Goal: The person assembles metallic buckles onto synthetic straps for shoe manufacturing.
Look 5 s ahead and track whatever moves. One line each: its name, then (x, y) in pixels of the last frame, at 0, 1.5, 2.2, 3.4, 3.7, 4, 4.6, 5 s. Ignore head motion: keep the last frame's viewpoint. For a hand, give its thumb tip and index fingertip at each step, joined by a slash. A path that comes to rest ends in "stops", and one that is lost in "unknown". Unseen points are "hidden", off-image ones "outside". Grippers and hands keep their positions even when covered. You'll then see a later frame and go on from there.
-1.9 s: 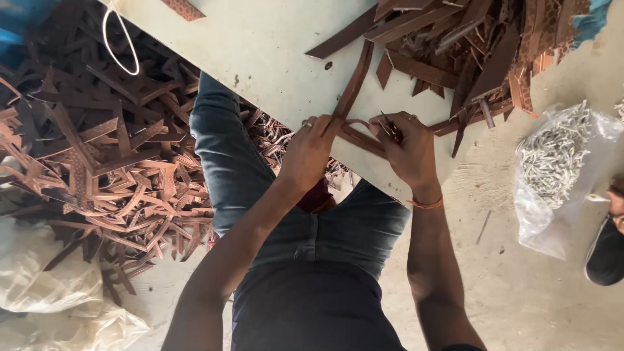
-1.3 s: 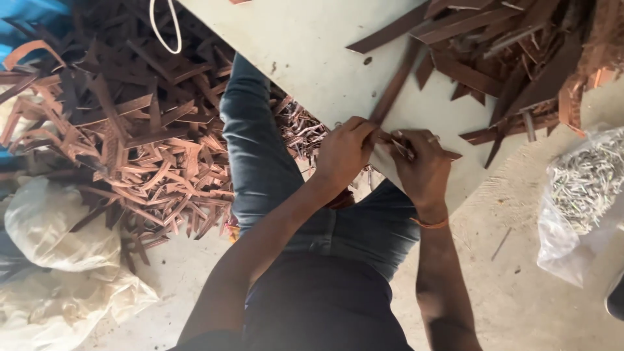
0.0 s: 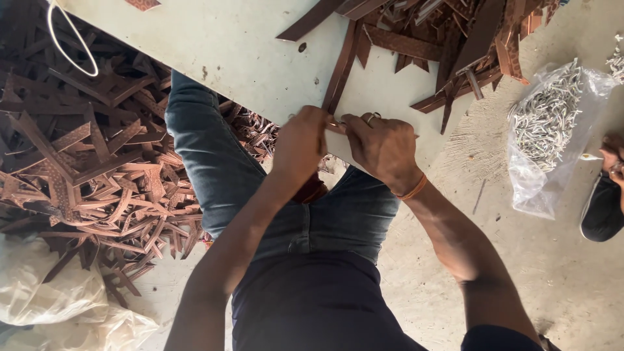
brown patterned V-shaped strap: hidden (318, 144) (310, 140) (301, 125) (310, 139) (293, 124) (290, 118) (298, 133)
left hand: (321, 128)/(328, 118) (323, 127)/(325, 121) (318, 123)/(321, 119) (305, 113)/(305, 119) (311, 127)/(311, 120) (298, 114)/(301, 119) (296, 109)/(302, 118) (301, 124)/(305, 121)
right hand: (347, 126)/(347, 119) (334, 128)/(344, 125) (338, 126)/(342, 121) (332, 125)/(340, 125) (330, 122)/(340, 118) (329, 123)/(340, 116) stops

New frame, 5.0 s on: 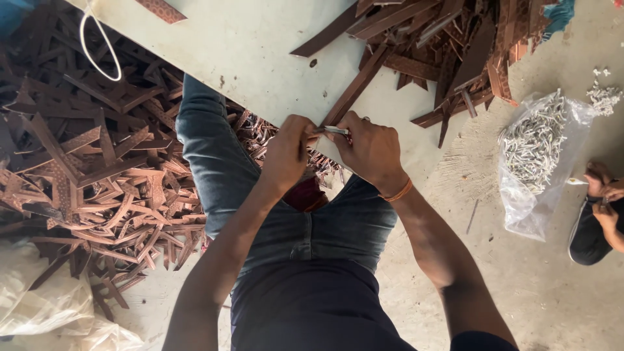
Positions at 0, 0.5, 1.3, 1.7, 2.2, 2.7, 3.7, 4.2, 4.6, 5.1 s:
small metal thread snips: (335, 131) (340, 145) (433, 58) outside (402, 167) (335, 112) (349, 136) (346, 138) (343, 133) (342, 130)
brown patterned V-shaped strap: (304, 138) (293, 137) (163, 157) (96, 168) stops
brown V-shaped strap: hidden hidden hidden hidden (364, 183) (334, 146) (341, 105) (346, 106) (344, 109) (342, 110)
brown patterned V-shaped strap: hidden hidden hidden hidden (365, 135) (308, 114) (305, 128) (319, 131) (319, 137) (320, 138)
left hand: (308, 130)/(311, 128) (294, 130)/(306, 132) (265, 155)/(272, 149) (289, 153)/(290, 156) (338, 175)/(321, 142) (327, 140)/(311, 139) (326, 122)/(325, 120) stops
right hand: (329, 131)/(345, 127) (325, 148)/(342, 130) (296, 173)/(295, 140) outside (395, 167)/(375, 153) (340, 114)/(335, 101) (344, 136)/(354, 127) (340, 146)/(351, 127) (345, 136)/(352, 129) (343, 133)/(350, 127)

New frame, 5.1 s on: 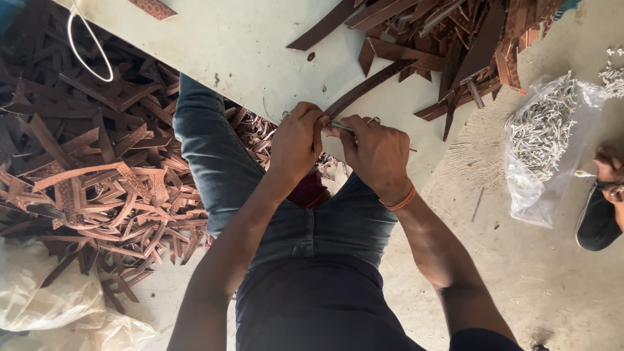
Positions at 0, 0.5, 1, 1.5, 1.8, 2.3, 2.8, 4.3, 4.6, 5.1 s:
brown patterned V-shaped strap: (318, 135) (314, 134) (320, 137) (312, 135) (320, 139) (314, 134) (311, 133) (299, 128) (310, 141) (314, 135)
left hand: (322, 119)/(324, 118) (319, 116)/(320, 116) (323, 121)/(324, 119) (319, 119)/(319, 117) (323, 123)/(321, 121) (318, 117)/(319, 115) (317, 117)/(319, 116) (310, 118)/(314, 117) (312, 124)/(314, 117) (316, 132)/(318, 122)
right hand: (341, 129)/(348, 123) (338, 126)/(347, 124) (339, 128)/(346, 121) (339, 130)/(346, 124) (332, 128)/(346, 127) (337, 128)/(345, 127) (336, 127)/(343, 127) (328, 123)/(343, 123) stops

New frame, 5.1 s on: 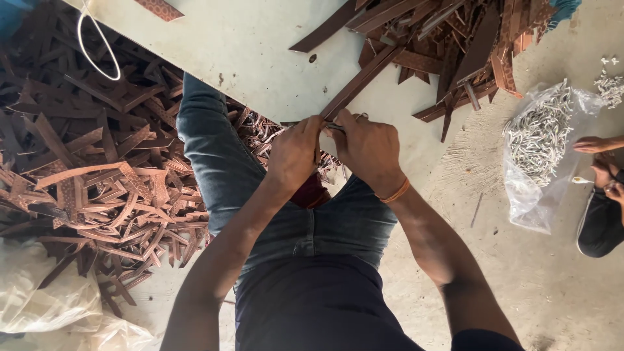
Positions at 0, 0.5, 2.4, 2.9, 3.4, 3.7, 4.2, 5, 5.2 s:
small metal thread snips: (333, 126) (335, 123) (344, 144) (384, 118) (441, 81) (490, 49) (334, 133) (349, 136) (343, 143)
brown patterned V-shaped strap: (314, 137) (308, 138) (206, 146) (107, 169) stops
left hand: (317, 133)/(318, 122) (313, 126)/(311, 118) (203, 143)/(213, 141) (281, 156)/(283, 152) (289, 154)/(287, 151) (286, 153)/(285, 151) (287, 165)/(286, 162) (313, 134)/(306, 121) (314, 136)/(313, 123)
right hand: (328, 128)/(341, 124) (328, 124)/(343, 120) (333, 146)/(341, 134) (425, 17)/(437, 22) outside (466, 25)/(460, 32) (319, 139)/(332, 121) (340, 131)/(346, 121) (331, 141)/(340, 140)

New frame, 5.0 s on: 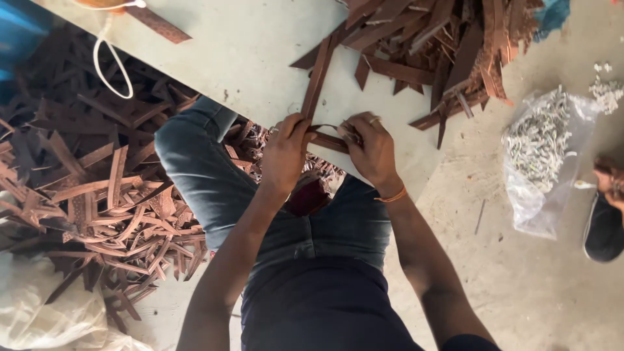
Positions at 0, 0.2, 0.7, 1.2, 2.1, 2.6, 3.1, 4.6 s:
small metal thread snips: (351, 136) (345, 143) (342, 138) (338, 138) (343, 134) (333, 131) (335, 135) (337, 138)
brown V-shaped strap: (308, 113) (317, 115) (326, 113) stops
left hand: (316, 134)/(309, 122) (316, 136)/(316, 123) (319, 126)/(319, 122) (315, 125)/(317, 124) (315, 125)/(318, 127) (318, 142)/(322, 131) (313, 126)/(314, 127) (314, 131)/(316, 126)
right hand: (342, 131)/(348, 122) (333, 140)/(342, 140) (334, 139)/(343, 130) (340, 141)/(339, 125) (337, 135)/(345, 129) (332, 134)/(342, 133) (338, 139)/(338, 131) (329, 141)/(343, 127)

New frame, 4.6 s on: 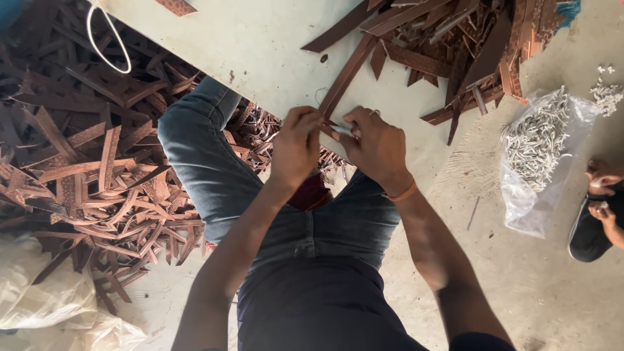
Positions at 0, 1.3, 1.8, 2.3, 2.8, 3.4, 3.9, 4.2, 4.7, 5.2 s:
small metal thread snips: (341, 130) (333, 127) (333, 126) (329, 122) (332, 126) (324, 119) (324, 124) (323, 124) (322, 122) (329, 125)
left hand: (319, 122)/(320, 117) (313, 119)/(305, 124) (306, 114)/(305, 114) (315, 124)/(312, 123) (312, 121)/(308, 120) (305, 116)/(303, 116) (301, 114)/(302, 114) (300, 113)/(302, 114) (301, 116)/(299, 119) (295, 115)/(297, 117)
right hand: (333, 132)/(348, 119) (333, 132)/(333, 123) (332, 130)/(339, 122) (332, 123)/(336, 122) (331, 131)/(337, 121) (325, 121)/(329, 116) (325, 128)/(331, 121) (323, 128)/(329, 122) (322, 126)/(325, 119) (324, 133)/(331, 119)

